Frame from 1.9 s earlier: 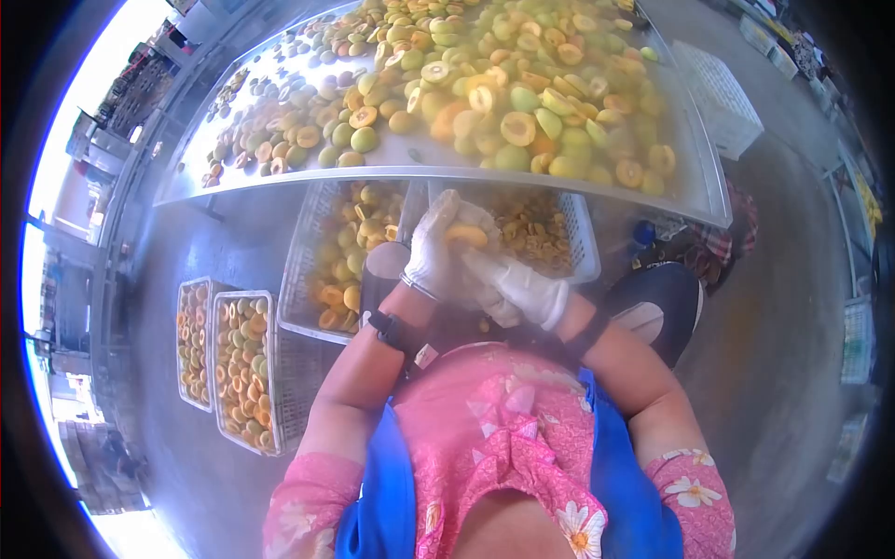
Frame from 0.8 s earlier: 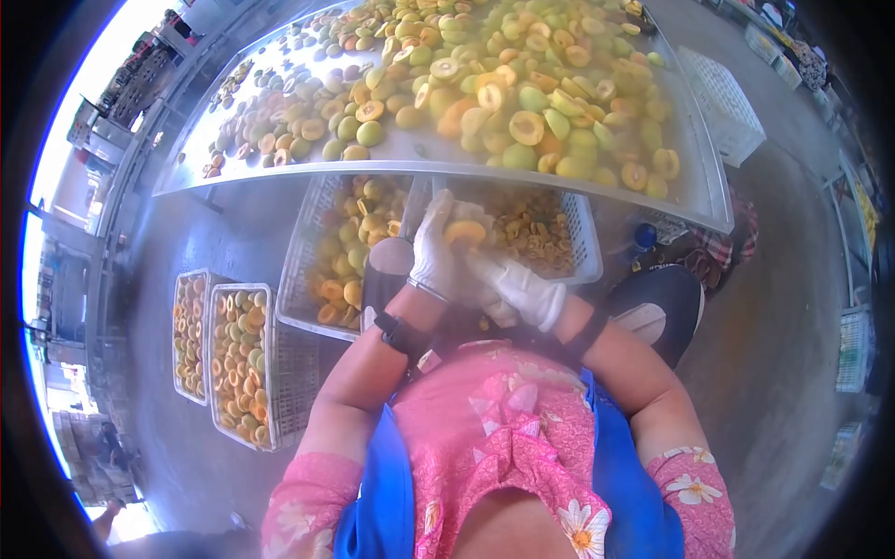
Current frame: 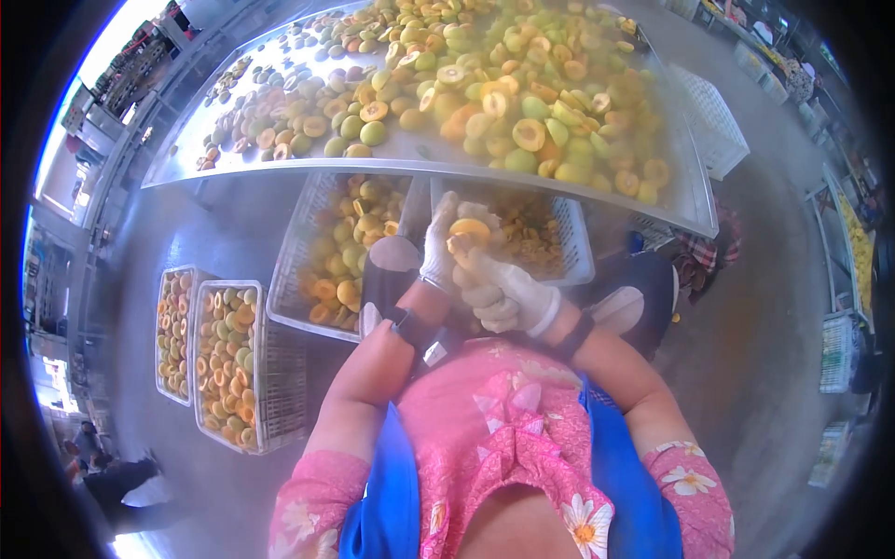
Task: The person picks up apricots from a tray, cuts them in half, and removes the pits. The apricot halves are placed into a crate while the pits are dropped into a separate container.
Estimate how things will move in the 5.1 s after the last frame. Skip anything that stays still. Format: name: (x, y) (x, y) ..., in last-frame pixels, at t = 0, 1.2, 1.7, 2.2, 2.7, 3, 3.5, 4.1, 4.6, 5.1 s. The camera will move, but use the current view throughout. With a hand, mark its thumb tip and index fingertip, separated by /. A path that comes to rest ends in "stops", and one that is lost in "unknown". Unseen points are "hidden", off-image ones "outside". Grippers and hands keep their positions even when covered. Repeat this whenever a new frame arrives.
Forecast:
small pitting knife: (464, 256) (502, 215) (512, 208) (502, 218) (495, 208) (486, 210) (473, 231) (479, 255) (481, 240) (486, 253)
orange apricot half: (456, 124) (456, 124) (451, 125) (446, 126) (476, 186) (470, 194) (464, 207) (480, 225) (471, 207) hidden
left hand: (448, 194)/(469, 213) (468, 216)/(472, 208) (469, 109)/(447, 107) (443, 122)/(442, 118) (454, 172)/(469, 168) (455, 179)/(465, 172) (448, 184)/(465, 183) (478, 195)/(494, 215) (458, 176)/(481, 181) (406, 144)/(382, 133)
right hand: (475, 252)/(477, 282) (507, 230)/(513, 215) (505, 216)/(519, 209) (499, 221)/(506, 215) (492, 212)/(496, 206) (481, 213)/(488, 198) (469, 235)/(471, 224) (479, 244)/(485, 273) (493, 240)/(488, 267) (483, 251)/(489, 254)

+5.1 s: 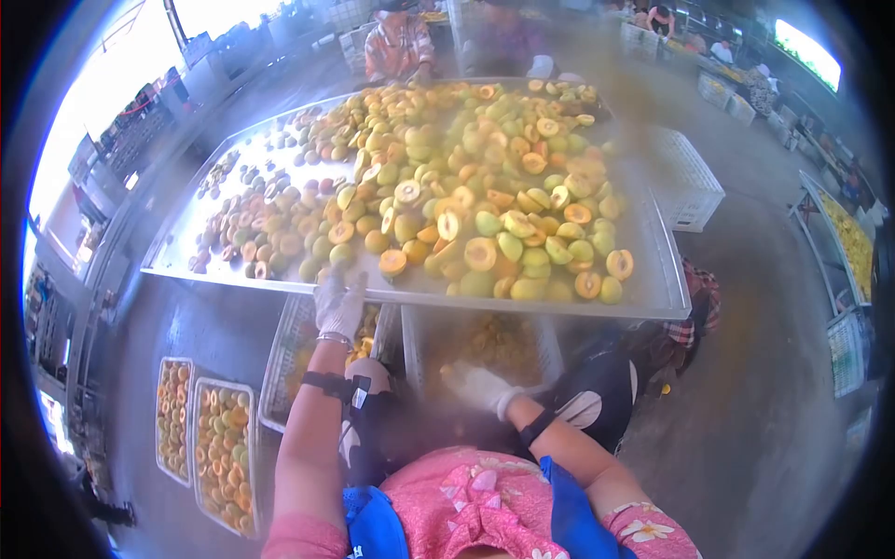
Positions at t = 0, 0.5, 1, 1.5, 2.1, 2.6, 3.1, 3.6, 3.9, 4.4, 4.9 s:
small pitting knife: (449, 373) (449, 371) (435, 352) (429, 356) (433, 376) (432, 380) (428, 393) (426, 384) (423, 378) (418, 389) (419, 395)
yellow-orange apricot half: (393, 261) (408, 267) (410, 326) (416, 339) (421, 346) (421, 353) (420, 358) (416, 359) (417, 357) (415, 365) (418, 369)
left hand: (362, 277)/(342, 264) (412, 277)/(400, 259) (394, 313)/(408, 305) (397, 326)/(411, 318) (393, 330)/(416, 331) (391, 329)/(416, 335) (390, 327)/(418, 333) (393, 341)/(416, 334) (388, 331)/(417, 329) (383, 329)/(414, 335) (395, 333)/(429, 343)
right hand: (444, 373)/(454, 372) (442, 373)/(451, 369) (428, 356)/(432, 356) (422, 359)/(431, 336) (425, 373)/(422, 385) (426, 375)/(427, 396) (420, 383)/(422, 405) (422, 379)/(427, 408) (423, 386)/(413, 395) (420, 389)/(428, 413) (423, 387)/(428, 416)

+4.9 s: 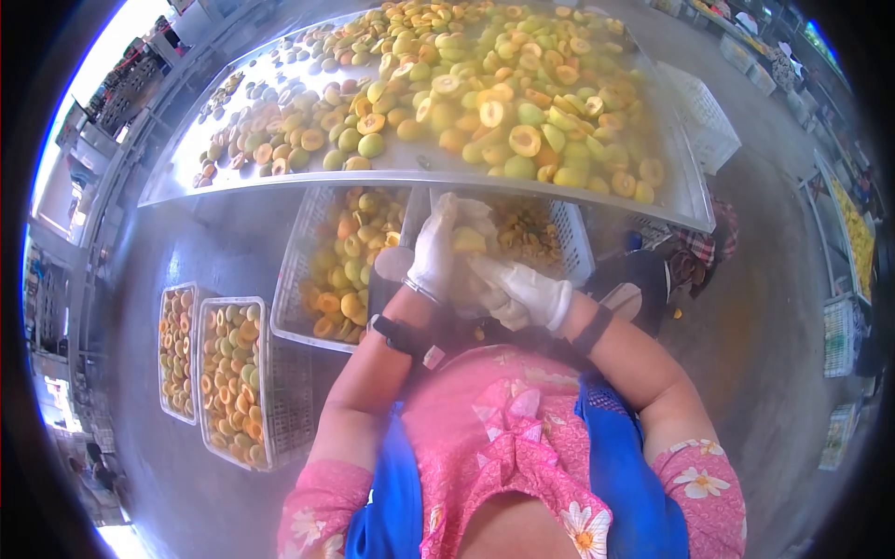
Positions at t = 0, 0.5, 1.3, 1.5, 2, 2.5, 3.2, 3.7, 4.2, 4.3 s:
small pitting knife: (475, 263) (474, 263) (471, 266) (471, 260) (477, 255) (480, 260) (448, 237) (404, 220) (458, 261) (460, 254)
yellow-orange apricot half: (468, 242) (470, 242) (468, 241) (468, 239) (477, 231) (478, 235) (450, 211) (407, 196) (450, 226) (452, 219)
left hand: (450, 198)/(483, 212) (448, 203)/(470, 211) (451, 206)/(470, 209) (452, 204)/(468, 207) (458, 193)/(475, 207) (460, 197)/(476, 212) (427, 174)/(448, 178) (385, 160)/(408, 162) (441, 192)/(455, 192) (430, 181)/(444, 178)
right hand: (480, 253)/(484, 287) (475, 263)/(486, 288) (477, 259)/(480, 288) (474, 257)/(477, 285) (484, 250)/(487, 274) (488, 255)/(488, 278) (463, 229)/(459, 254) (418, 216)/(408, 234) (461, 249)/(460, 283) (470, 243)/(463, 277)

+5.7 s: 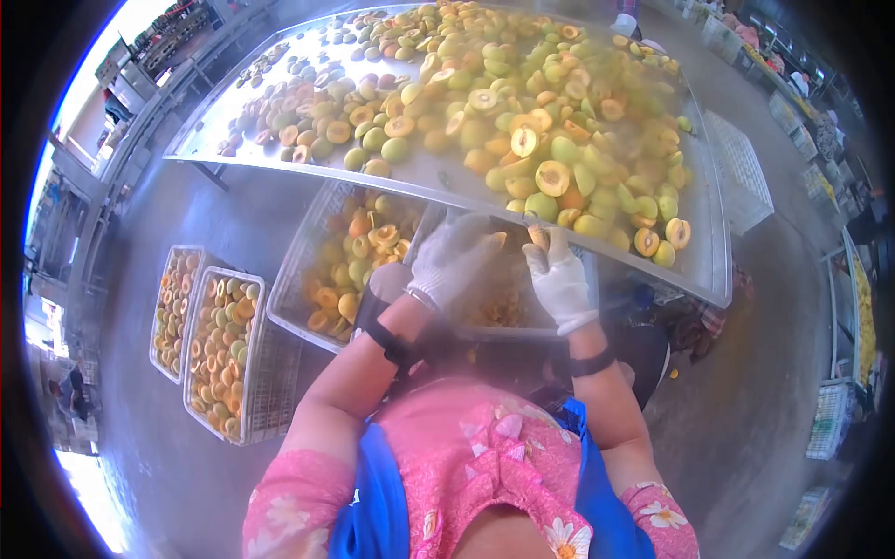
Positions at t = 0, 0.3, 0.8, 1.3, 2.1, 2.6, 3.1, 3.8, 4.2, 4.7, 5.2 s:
small pitting knife: (538, 239) (542, 221) (526, 226) (513, 227) (512, 239) (499, 263) (496, 258) (489, 249) (498, 231) (515, 230) (516, 238)
orange apricot half: (478, 162) (479, 162) (481, 163) (487, 202) (504, 216) (498, 236) (458, 222) hidden hidden hidden hidden
yellow apricot half: (436, 141) (436, 141) (436, 141) (436, 141) (436, 141) (436, 141) (436, 141) (455, 154) (467, 162) (495, 212) (494, 217)
left hand: (492, 243)/(480, 221) (488, 175)/(488, 149) (484, 173)/(468, 152) (468, 183)/(487, 178) (492, 188)/(512, 198) (522, 218)/(521, 243) (434, 178)/(457, 198) (455, 150)/(444, 134) (469, 152)/(468, 153) (479, 188)/(496, 197) (473, 195)/(490, 200)
right hand: (526, 247)/(541, 239) (532, 229)/(550, 220) (520, 233)/(527, 221) (509, 233)/(519, 222) (509, 242)/(503, 238) (493, 261)/(482, 257) (511, 255)/(493, 285) (494, 239)/(478, 258) (497, 234)/(486, 244) (512, 237)/(514, 237) (515, 243)/(512, 246)

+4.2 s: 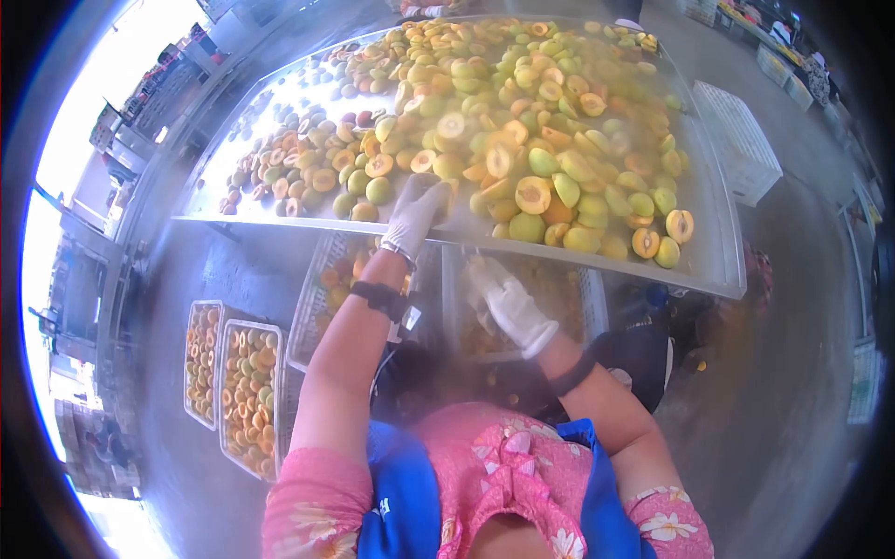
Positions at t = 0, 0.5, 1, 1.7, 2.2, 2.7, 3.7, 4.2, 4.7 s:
small pitting knife: (477, 266) (493, 263) (493, 272) (486, 280) (482, 293) (482, 312) (494, 293) (507, 272) (515, 249)
yellow apricot half: (445, 194) (477, 244) (479, 250) (479, 259) (476, 266) (485, 292) hidden hidden hidden
left hand: (441, 186)/(443, 186) (451, 225)/(473, 228) (447, 233)/(469, 232) (455, 242)/(475, 242) (447, 235)/(473, 247) (482, 247)/(495, 283) (384, 229)/(393, 231) (510, 152)/(493, 133) (476, 179)/(476, 165)
right hand: (475, 270)/(469, 280) (489, 271)/(495, 269) (491, 279)/(492, 280) (488, 283)/(479, 282) (482, 291)/(466, 300) (479, 307)/(476, 335) (509, 281)/(489, 305) (517, 253)/(491, 278) (522, 248)/(503, 263)

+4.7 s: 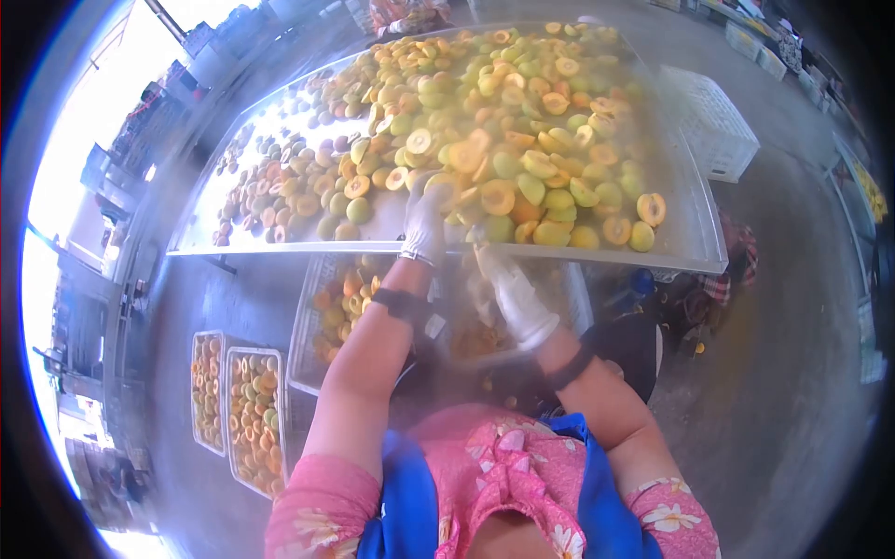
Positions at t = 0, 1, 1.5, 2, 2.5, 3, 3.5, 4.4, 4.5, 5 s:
small pitting knife: (480, 249) (460, 283) (457, 290) (457, 305) (443, 312) (455, 293) (467, 276) (459, 272) (458, 271) (453, 293)
yellow-green apricot half: (442, 190) (447, 260) (447, 277) (460, 285) (436, 285) hidden hidden hidden hidden hidden
yellow-orange apricot half: hidden hidden hidden hidden hidden hidden (449, 181) (438, 259) (441, 262) (441, 273)
left hand: (441, 189)/(441, 175) (419, 240)/(444, 245) (418, 231)/(456, 252) (456, 250)/(467, 282) (416, 240)/(441, 270) (347, 247)/(356, 246) (457, 222)/(448, 178) (429, 244)/(441, 237) (433, 247)/(446, 242) (415, 246)/(448, 261)
right hand: (485, 247)/(470, 264) (456, 290)/(459, 279) (455, 295)/(447, 290) (447, 308)/(441, 311) (449, 300)/(442, 331) (468, 289)/(451, 313) (475, 270)/(457, 298) (460, 272)/(453, 285) (458, 273)/(456, 267) (447, 292)/(453, 292)

